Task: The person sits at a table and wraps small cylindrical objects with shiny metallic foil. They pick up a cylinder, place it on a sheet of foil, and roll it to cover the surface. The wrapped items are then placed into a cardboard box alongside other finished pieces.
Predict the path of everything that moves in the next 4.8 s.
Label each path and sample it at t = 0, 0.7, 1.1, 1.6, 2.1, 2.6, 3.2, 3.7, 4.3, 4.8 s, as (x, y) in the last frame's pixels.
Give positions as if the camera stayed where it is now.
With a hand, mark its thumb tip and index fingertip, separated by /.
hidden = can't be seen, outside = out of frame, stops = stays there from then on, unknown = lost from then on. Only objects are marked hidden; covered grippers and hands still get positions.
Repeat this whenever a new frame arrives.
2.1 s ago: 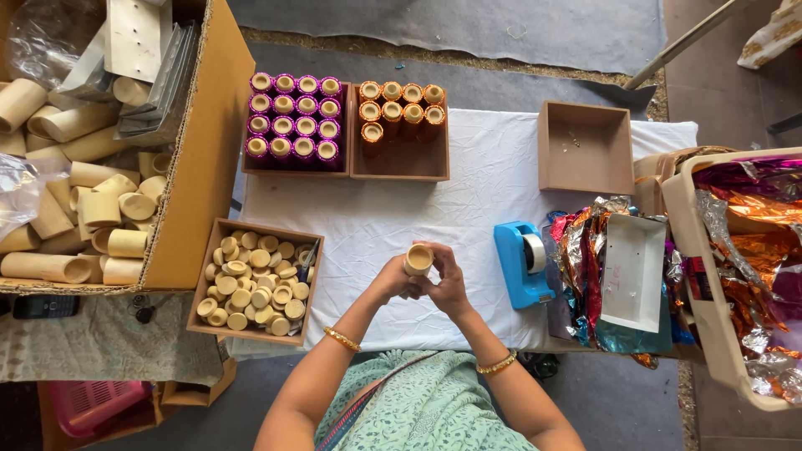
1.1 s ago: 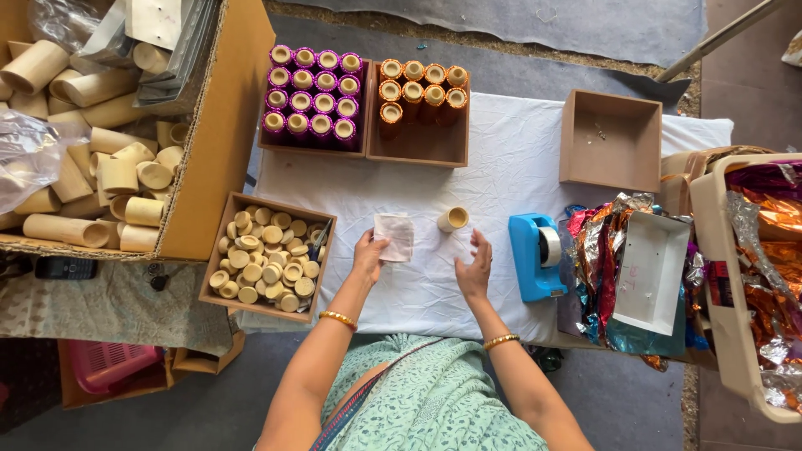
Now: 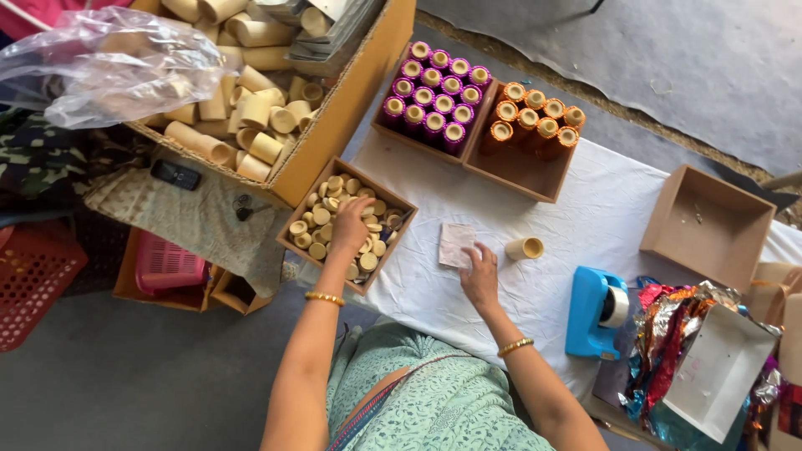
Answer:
small folded white sheet: (456, 246) (463, 273) (506, 273) (446, 266) (461, 261) (446, 265) (445, 265) (460, 259) (442, 266) (457, 257)
small round tan cap: hidden (406, 227) (450, 257) (449, 258) (448, 259) hidden hidden (446, 258) stops
left hand: (356, 216)/(370, 199) (407, 228)/(408, 217) (443, 267)/(444, 250) (440, 256)/(447, 250) (441, 264)/(447, 250) (439, 256)/(447, 250) (440, 256)/(446, 250) (441, 264)/(446, 253) (441, 258)/(447, 251) (438, 265)/(448, 250)
right hand: (462, 269)/(464, 248) (458, 278)/(470, 270) (496, 274)/(506, 267) (454, 274)/(447, 256) (464, 264)/(460, 253) (451, 263)/(447, 258) (455, 269)/(447, 256) (463, 262)/(460, 251) (450, 271)/(445, 259) (461, 260)/(458, 251)

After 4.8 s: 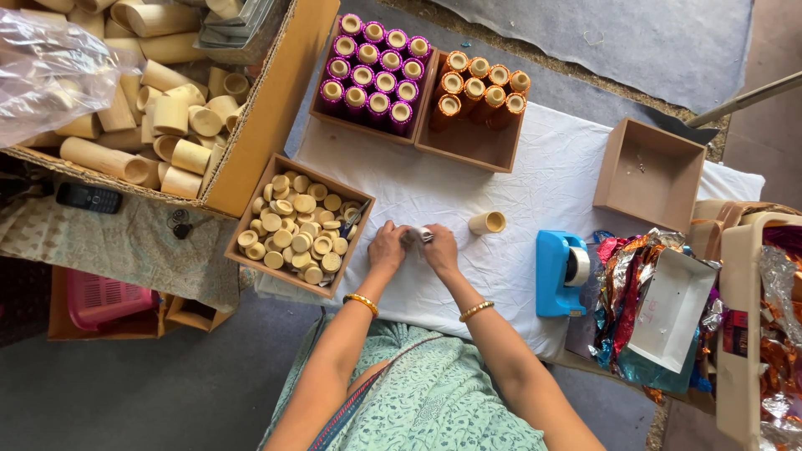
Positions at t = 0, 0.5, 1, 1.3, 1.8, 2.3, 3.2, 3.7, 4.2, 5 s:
small folded white sheet: (421, 234) (405, 243) (404, 241) (403, 240) (431, 236) (381, 261) (391, 251) (409, 239) (427, 238) (438, 247)
small round tan cap: (409, 236) hidden hidden hidden (406, 232) (408, 236) (419, 245) (426, 250) hidden hidden
left hand: (403, 245)/(410, 229) (402, 234)/(405, 229) (403, 233)/(408, 226) (400, 233)/(404, 227) (400, 246)/(406, 222) (379, 259)/(373, 258) (385, 253)/(381, 235) (405, 245)/(412, 226) (419, 228)/(436, 235) (434, 230)/(443, 229)
right hand: (425, 237)/(421, 228) (415, 246)/(408, 238) (412, 246)/(406, 237) (412, 242)/(404, 234) (426, 242)/(425, 236) (418, 244)/(407, 230) (420, 259)/(414, 253) (422, 250)/(424, 245) (432, 254)/(433, 244) (441, 254)/(438, 243)

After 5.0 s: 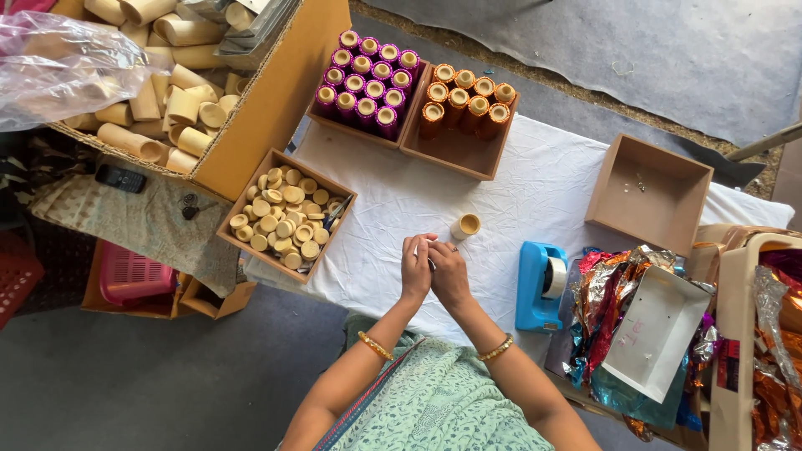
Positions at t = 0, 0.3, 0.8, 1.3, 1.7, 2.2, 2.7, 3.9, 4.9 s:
small folded white sheet: (426, 254) (425, 249) (434, 250) (425, 245) (422, 250) (427, 254) (421, 248) (426, 246) (442, 244)
left hand: (421, 237)/(433, 238) (420, 233)/(438, 236) (429, 230)/(447, 226) (413, 236)/(432, 227) (408, 235)/(426, 233) (417, 240)/(436, 231) (417, 233)/(437, 232) (416, 224)/(436, 233) (449, 236)/(453, 221)
right hand: (425, 259)/(421, 248) (431, 256)/(427, 246) (441, 243)/(440, 232) (429, 260)/(424, 247) (421, 263)/(423, 248) (427, 254)/(431, 241) (421, 263)/(421, 247) (431, 253)/(426, 240) (439, 243)/(442, 240)

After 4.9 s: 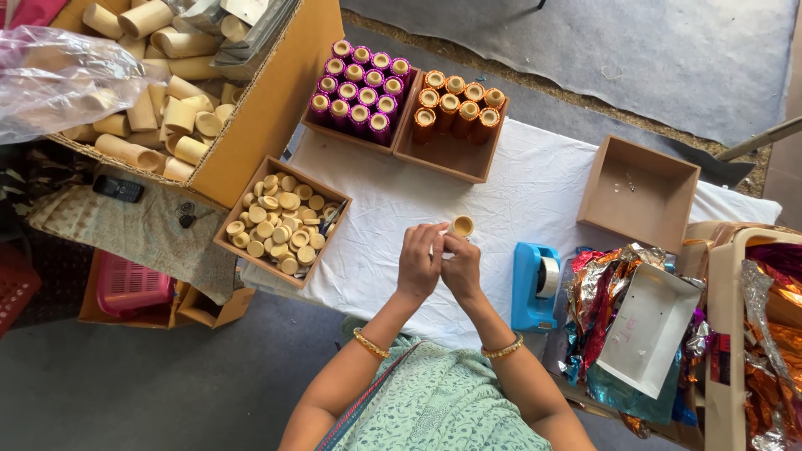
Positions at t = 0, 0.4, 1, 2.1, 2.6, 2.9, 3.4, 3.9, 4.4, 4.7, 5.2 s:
small folded white sheet: (435, 246) (431, 253) (424, 246) (479, 263) (490, 282) (502, 285) (467, 243) (438, 228) (442, 235) (437, 238) (428, 258)
small round tan cap: hidden hidden hidden (485, 253) (493, 279) (483, 268) (466, 250) (448, 232) hidden hidden hidden
left hand: (441, 238)/(445, 222) (420, 229)/(442, 224) (412, 228)/(437, 220) unknown
right hand: (432, 245)/(435, 243) (439, 245)/(435, 230) (422, 261)/(417, 245) (478, 262)/(477, 240) (492, 292)/(480, 272) (505, 303)/(484, 282) (470, 259)/(465, 235) (443, 244)/(448, 220) (445, 243)/(449, 223) (441, 249)/(441, 231) (433, 260)/(429, 249)

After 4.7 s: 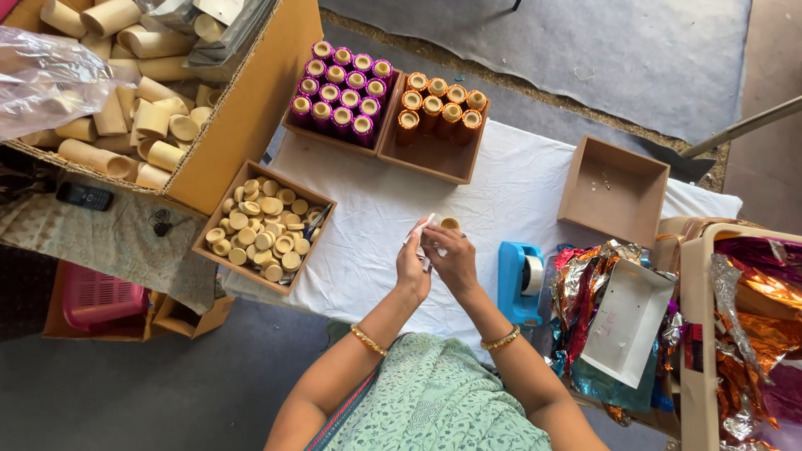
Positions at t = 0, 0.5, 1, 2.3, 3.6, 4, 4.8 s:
small folded white sheet: (421, 238) (412, 258) (415, 256) (406, 265) (406, 252) (408, 256) (411, 245)
left hand: (412, 233)/(427, 221) (403, 241)/(418, 237) (404, 241)/(422, 233) (396, 247)/(413, 237) (397, 240)/(411, 233) (401, 241)/(418, 232) (400, 246)/(407, 235)
right hand: (425, 250)/(425, 232) (417, 260)/(413, 250) (419, 259)/(414, 245) (410, 264)/(407, 248) (415, 251)/(411, 241) (413, 264)/(411, 247) (408, 266)/(405, 255)

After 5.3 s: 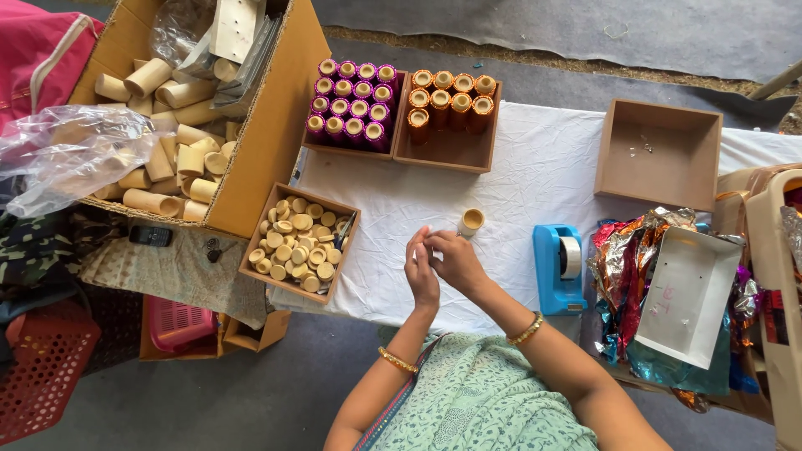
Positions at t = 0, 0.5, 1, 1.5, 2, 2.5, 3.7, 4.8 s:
tan cardboard tube: (470, 223) (470, 223) (470, 223) (470, 223) (470, 223) (470, 223) (445, 250) (449, 270)
small folded white sheet: (427, 242) (421, 253) (410, 250) (410, 255) (404, 261) (379, 280) (431, 243) (452, 240)
small round tan cap: hidden (419, 245) (431, 244) hidden hidden hidden (405, 231) (405, 231)
left hand: (411, 245)/(420, 230) (406, 240)/(422, 225) (389, 242)/(397, 231) (409, 252)/(402, 239) (406, 278)/(411, 261) (371, 277)/(372, 266) (453, 254)/(434, 228) (465, 262)/(463, 247)
right hand: (427, 258)/(425, 246) (423, 254)/(423, 238) (432, 257)/(432, 237) (418, 262)/(421, 248) (425, 252)/(420, 250) (400, 256)/(402, 242) (432, 267)/(439, 240) (449, 305)/(441, 291)

